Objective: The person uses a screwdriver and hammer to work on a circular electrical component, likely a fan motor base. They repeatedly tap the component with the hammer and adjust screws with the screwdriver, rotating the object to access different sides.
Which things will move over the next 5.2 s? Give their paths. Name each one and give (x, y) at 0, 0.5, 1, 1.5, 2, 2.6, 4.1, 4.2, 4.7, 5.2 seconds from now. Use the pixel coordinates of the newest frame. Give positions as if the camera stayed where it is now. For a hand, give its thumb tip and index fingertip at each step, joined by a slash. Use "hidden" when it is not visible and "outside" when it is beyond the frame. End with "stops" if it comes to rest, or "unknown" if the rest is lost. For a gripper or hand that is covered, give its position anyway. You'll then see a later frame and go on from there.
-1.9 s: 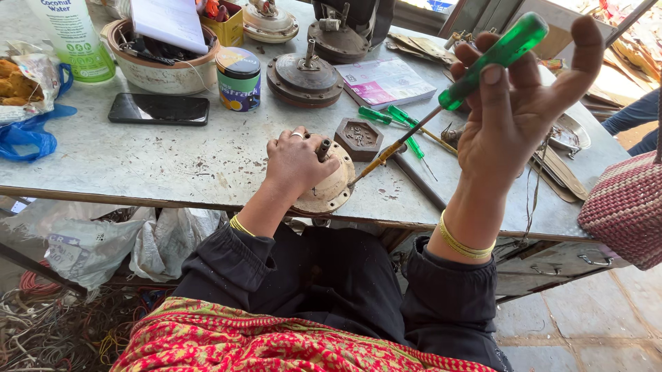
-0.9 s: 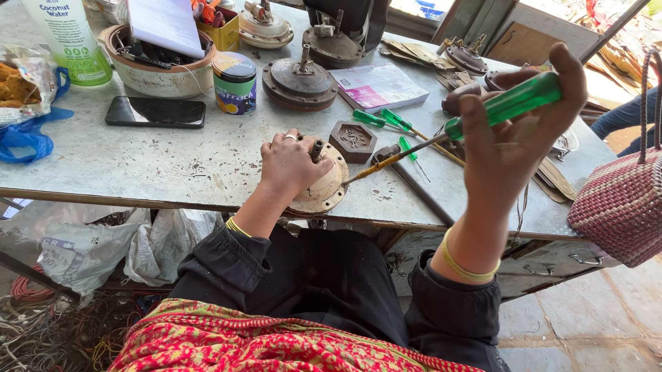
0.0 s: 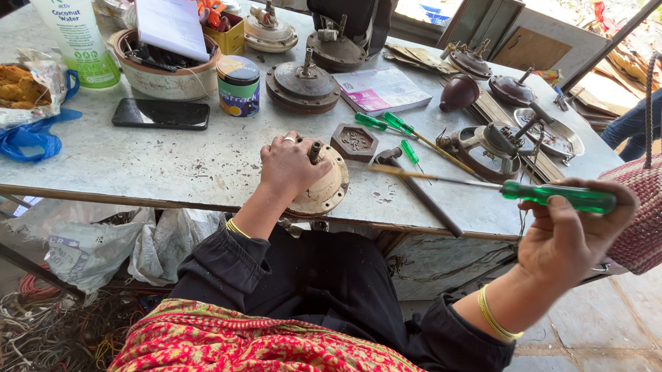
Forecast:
large green-handled screwdriver: (507, 189) (449, 186) stops
right hand: (557, 196)/(598, 184) (466, 200)/(474, 196) (344, 184)/(353, 179) (343, 186)/(351, 183) (342, 185)/(350, 182) (340, 185)/(345, 181) (342, 185)/(345, 179) (346, 182)/(349, 178) (454, 165)/(459, 157) (516, 161)/(521, 159)

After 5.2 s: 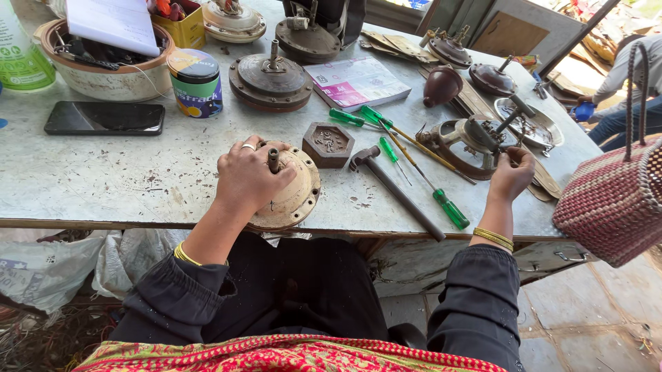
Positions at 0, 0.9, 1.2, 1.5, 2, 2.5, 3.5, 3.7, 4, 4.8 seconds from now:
cream fan motor housing: (279, 191) (281, 183) (278, 178) (266, 169) (268, 170) (280, 172) (299, 169) (310, 166) (291, 176) (283, 179)
left hand: (292, 170)/(284, 148) (294, 152)/(288, 147) (284, 143)/(283, 144) (251, 129)/(266, 132) (240, 129)/(261, 131) (237, 146)/(251, 134) (311, 153)/(315, 123) (327, 164)/(323, 130) (323, 170)/(315, 140) (295, 159)/(286, 148)
right hand: (503, 153)/(509, 150) (387, 174)/(389, 161) (298, 213)/(319, 151) (287, 202)/(306, 143) (274, 209)/(303, 132) (288, 200)/(310, 129) (311, 190)/(325, 131) (317, 192)/(337, 137) (303, 194)/(330, 140) (304, 190)/(322, 144)

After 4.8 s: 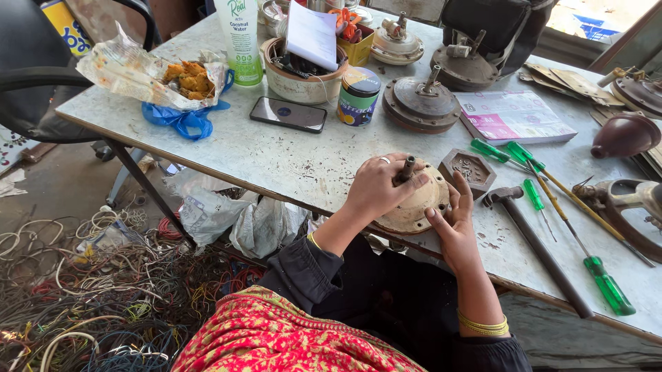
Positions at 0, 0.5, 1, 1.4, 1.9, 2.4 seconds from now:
left hand: (428, 181)/(419, 167) (424, 178)/(419, 167) (363, 127)/(362, 117) (344, 129)/(331, 113) (277, 115)/(282, 114) (314, 113)/(311, 104)
right hand: (427, 211)/(457, 171) (436, 203)/(454, 175) (443, 204)/(454, 178) (444, 207)/(456, 181) (441, 206)/(452, 181) (448, 205)/(455, 182)

